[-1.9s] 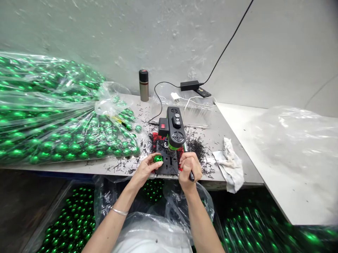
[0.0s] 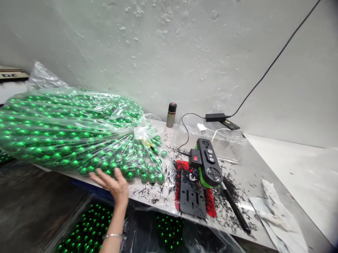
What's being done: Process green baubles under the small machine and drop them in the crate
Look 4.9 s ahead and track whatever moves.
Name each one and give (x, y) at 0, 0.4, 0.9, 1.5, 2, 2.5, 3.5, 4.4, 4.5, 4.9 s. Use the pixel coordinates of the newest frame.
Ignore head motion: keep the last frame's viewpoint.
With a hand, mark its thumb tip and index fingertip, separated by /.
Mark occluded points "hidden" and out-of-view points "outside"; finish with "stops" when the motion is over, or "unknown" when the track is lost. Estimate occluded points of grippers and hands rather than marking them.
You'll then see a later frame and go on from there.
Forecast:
green bauble: hidden hidden (171, 178) (171, 178) (175, 177) (182, 184) (195, 193) (194, 193) (194, 192) (198, 234)
large clear bag of green baubles: (79, 134) (79, 135) (83, 133) (88, 131) (105, 132) stops
black drill press lever handle: (239, 214) (239, 214) (239, 214) (239, 214) (239, 214) (239, 214) (239, 220) (214, 220) (217, 222) (234, 223)
left hand: (118, 168)/(98, 167) (101, 156)/(88, 158) (112, 159)/(99, 160) (135, 159)/(119, 155) (175, 184)/(179, 177) (182, 183)/(179, 179) (194, 196)/(193, 187) (195, 197)/(194, 189) (195, 197)/(194, 188) (201, 244)/(199, 215)

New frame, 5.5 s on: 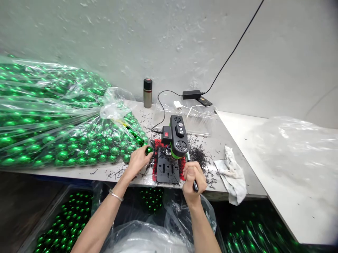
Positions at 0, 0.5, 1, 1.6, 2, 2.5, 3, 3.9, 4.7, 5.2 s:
green bauble: (149, 150) (166, 163) (170, 165) (170, 166) (170, 165) (166, 184) hidden hidden hidden hidden
green bauble: hidden (145, 146) (145, 146) (145, 146) (145, 146) (145, 146) (151, 152) (162, 164) (170, 165) (170, 166)
black drill press lever handle: (194, 181) (196, 181) (193, 184) (188, 185) (183, 182) (198, 177) (195, 179) (195, 180) (195, 182) (188, 184)
left hand: (153, 153)/(152, 149) (168, 165)/(166, 158) (172, 168)/(170, 161) (173, 169)/(170, 161) (172, 168)/(170, 161) (169, 183)/(165, 166) (149, 143)/(150, 146) (165, 163)/(165, 156) (171, 167)/(170, 160) (171, 169)/(170, 161)
right hand: (190, 169)/(186, 182) (191, 167)/(186, 180) (189, 173)/(184, 181) (188, 179)/(180, 183) (183, 178)/(177, 182) (194, 163)/(189, 175) (192, 166)/(185, 177) (191, 167)/(184, 178) (190, 168)/(184, 179) (187, 177)/(179, 182)

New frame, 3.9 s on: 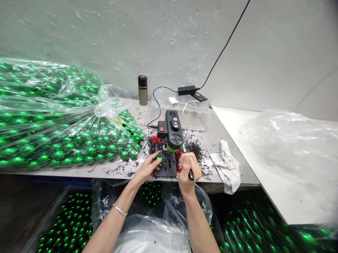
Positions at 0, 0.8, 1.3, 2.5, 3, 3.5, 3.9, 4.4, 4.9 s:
green bauble: (159, 160) (167, 160) (167, 161) hidden hidden hidden hidden hidden hidden
green bauble: hidden hidden hidden hidden (146, 144) (164, 157) (166, 161) stops
black drill press lever handle: (190, 171) (190, 173) (184, 176) (191, 168) (190, 169) (190, 170) (189, 171) (184, 176) (183, 176)
left hand: (162, 158)/(162, 151) (168, 162)/(167, 155) (168, 164)/(167, 156) (147, 148)/(146, 143) (145, 140)/(145, 138) (165, 159)/(164, 153) (167, 163)/(167, 156) stops
right hand: (186, 159)/(180, 170) (185, 161)/(180, 171) (183, 170)/(176, 174) (187, 156)/(183, 168) (187, 157)/(181, 168) (186, 157)/(180, 168) (186, 160)/(179, 169) (184, 170)/(175, 174) (185, 170)/(175, 174)

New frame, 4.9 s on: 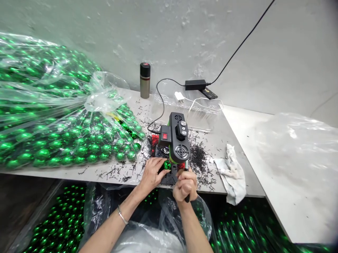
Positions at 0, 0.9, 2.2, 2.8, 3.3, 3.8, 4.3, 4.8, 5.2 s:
green bauble: (167, 165) (157, 214) hidden hidden hidden hidden hidden hidden hidden
black drill press lever handle: (186, 191) (197, 193) (196, 193) (195, 193) (195, 193) (195, 194) (195, 194) (189, 193) (186, 191)
left hand: (168, 168)/(167, 160) (160, 192)/(159, 173) (165, 166)/(164, 159) (160, 165)/(159, 157) (165, 167)/(166, 159) (162, 166)/(163, 157) (167, 167)/(167, 160) stops
right hand: (188, 184)/(177, 186) (195, 176)/(185, 189) (192, 177)/(183, 189) (192, 178)/(183, 189) (192, 178)/(183, 189) (192, 179)/(183, 189) (192, 179)/(183, 189) (187, 182)/(178, 187) (186, 183)/(176, 186)

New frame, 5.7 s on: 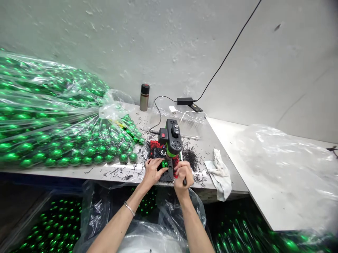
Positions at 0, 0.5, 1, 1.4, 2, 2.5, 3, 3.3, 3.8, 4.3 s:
green bauble: (165, 164) (160, 188) hidden hidden hidden hidden hidden hidden hidden hidden
green bauble: hidden hidden (145, 141) (156, 158) (164, 164) (164, 165) (164, 164) (162, 171) hidden hidden
green bauble: hidden hidden hidden hidden (140, 146) (140, 146) (140, 146) (140, 146) (144, 148) (147, 151)
black drill press lever handle: (184, 177) (189, 172) (188, 173) (188, 173) (188, 175) (181, 179) (179, 178) (192, 169) (187, 174) (186, 174)
left hand: (165, 166)/(165, 160) (143, 152)/(145, 147) (148, 142)/(147, 140) (159, 158)/(158, 154) (166, 166)/(165, 160) (167, 167)/(165, 160) (167, 166)/(165, 160) (164, 177)/(163, 166) (146, 143)/(145, 147) (148, 149)/(148, 145)
right hand: (184, 167)/(177, 175) (186, 160)/(180, 170) (185, 162)/(179, 171) (185, 162)/(178, 171) (184, 164)/(178, 173) (181, 172)/(173, 176) (178, 172)/(173, 177) (187, 159)/(182, 169) (184, 163)/(178, 172) (184, 164)/(178, 172)

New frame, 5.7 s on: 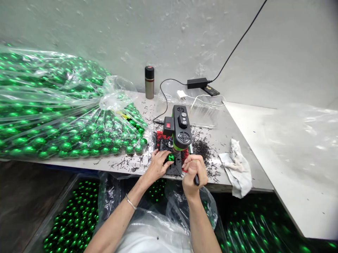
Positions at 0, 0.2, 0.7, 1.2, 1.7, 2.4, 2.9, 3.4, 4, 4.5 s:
green bauble: (171, 158) (172, 157) (172, 157) (172, 157) (169, 173) hidden hidden hidden hidden hidden
green bauble: (144, 142) (144, 142) (144, 142) (144, 142) (144, 142) (151, 148) (157, 152) (170, 158) stops
black drill press lever handle: (195, 175) (196, 176) (190, 176) (185, 175) (202, 172) (196, 173) (196, 174) (196, 174) (190, 176) (199, 173)
left hand: (172, 161)/(173, 153) (173, 160)/(173, 153) (173, 161)/(173, 153) (174, 161)/(173, 153) (170, 178)/(170, 164) (148, 141)/(149, 142) (157, 149)/(159, 148) (172, 160)/(172, 153) stops
right hand: (192, 163)/(185, 171) (192, 163)/(184, 172) (190, 169)/(181, 173) (185, 170)/(179, 173) (197, 156)/(191, 168) (193, 161)/(187, 172) (193, 161)/(186, 172) (193, 162)/(185, 172) (190, 170)/(181, 173) (196, 161)/(189, 172)

